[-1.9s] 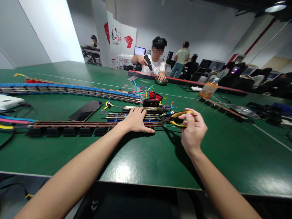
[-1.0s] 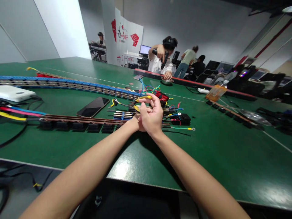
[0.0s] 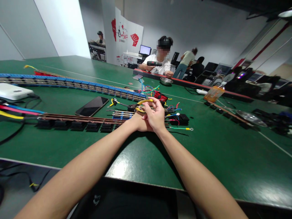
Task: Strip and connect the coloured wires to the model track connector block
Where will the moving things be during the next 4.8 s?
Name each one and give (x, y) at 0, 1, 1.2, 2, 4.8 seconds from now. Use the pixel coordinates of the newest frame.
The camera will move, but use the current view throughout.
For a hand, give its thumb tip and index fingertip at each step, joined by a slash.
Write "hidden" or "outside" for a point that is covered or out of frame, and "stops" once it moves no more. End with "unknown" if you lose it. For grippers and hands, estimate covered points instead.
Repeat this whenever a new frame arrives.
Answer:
yellow-handled pliers: (141, 106) (138, 109) (138, 109) (137, 109) (131, 109)
right hand: (144, 103)/(148, 99) (143, 122)/(143, 102) (142, 133)/(143, 101) (133, 118)/(140, 101) (123, 114)/(137, 104)

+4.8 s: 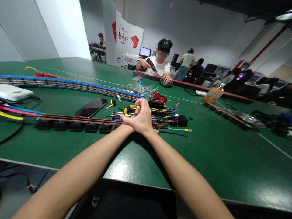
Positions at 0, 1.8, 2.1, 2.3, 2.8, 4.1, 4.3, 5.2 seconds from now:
yellow-handled pliers: (130, 110) (131, 108) (134, 105) (141, 99) (187, 107) (183, 112) (182, 113) (175, 116)
right hand: (122, 115)/(135, 105) (129, 116)/(130, 97) (132, 113)/(134, 95) (143, 105)/(148, 89) (192, 111)/(198, 99) (181, 114)/(182, 106) (183, 116)/(180, 108) (182, 120)/(170, 113)

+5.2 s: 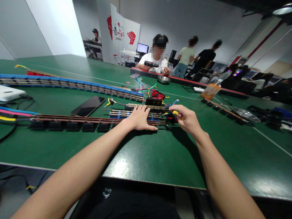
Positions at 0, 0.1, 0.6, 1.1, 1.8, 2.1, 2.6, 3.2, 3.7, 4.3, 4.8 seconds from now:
yellow-handled pliers: (173, 113) (173, 113) (172, 115) (180, 110) (185, 110) (184, 110) (188, 106) (187, 105) (187, 102) (180, 102) (178, 100)
right hand: (180, 117)/(168, 110) (179, 117)/(168, 111) (174, 117)/(168, 110) (183, 112)/(183, 105) (190, 110)/(192, 105) (188, 109)/(191, 105) (191, 108)/(197, 100) (191, 102)/(195, 99) (189, 99)/(192, 96) (185, 97)/(182, 95) (182, 91)/(176, 93)

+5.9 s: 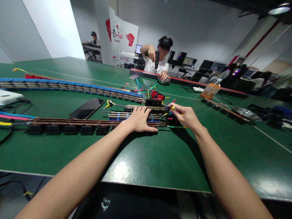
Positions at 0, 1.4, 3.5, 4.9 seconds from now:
yellow-handled pliers: (171, 109) (182, 106) (181, 111) (161, 126)
right hand: (170, 110)/(167, 108) (189, 98)/(184, 100) (187, 106)/(184, 102) (159, 139)/(153, 133)

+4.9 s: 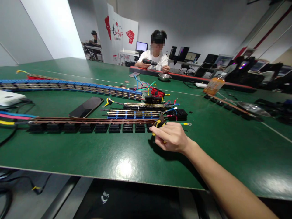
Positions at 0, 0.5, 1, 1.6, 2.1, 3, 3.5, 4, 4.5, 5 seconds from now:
yellow-handled pliers: (159, 123) (158, 124) (160, 124) (170, 127) (163, 129) (164, 130) (176, 121) (175, 121) (166, 127) (163, 124)
right hand: (157, 136)/(150, 130) (156, 135)/(150, 132) (160, 135)/(153, 129) (167, 129)/(163, 122) (163, 132)/(157, 127) (160, 134)/(158, 128) (173, 124)/(178, 114) (173, 123)/(176, 115) (165, 131)/(159, 128) (161, 133)/(157, 131)

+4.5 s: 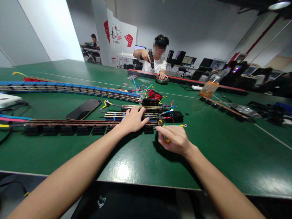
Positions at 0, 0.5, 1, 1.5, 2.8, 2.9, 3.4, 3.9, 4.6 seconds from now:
yellow-handled pliers: (162, 129) (159, 126) (164, 128) (172, 119) (159, 125) (159, 125) (167, 127) (173, 120) (185, 109)
right hand: (161, 132)/(155, 130) (157, 135)/(154, 133) (163, 131)/(158, 128) (177, 120)/(179, 111) (155, 138)/(151, 137) (154, 138)/(151, 137) (165, 128)/(162, 123) (180, 115)/(181, 113) (186, 107)/(194, 100)

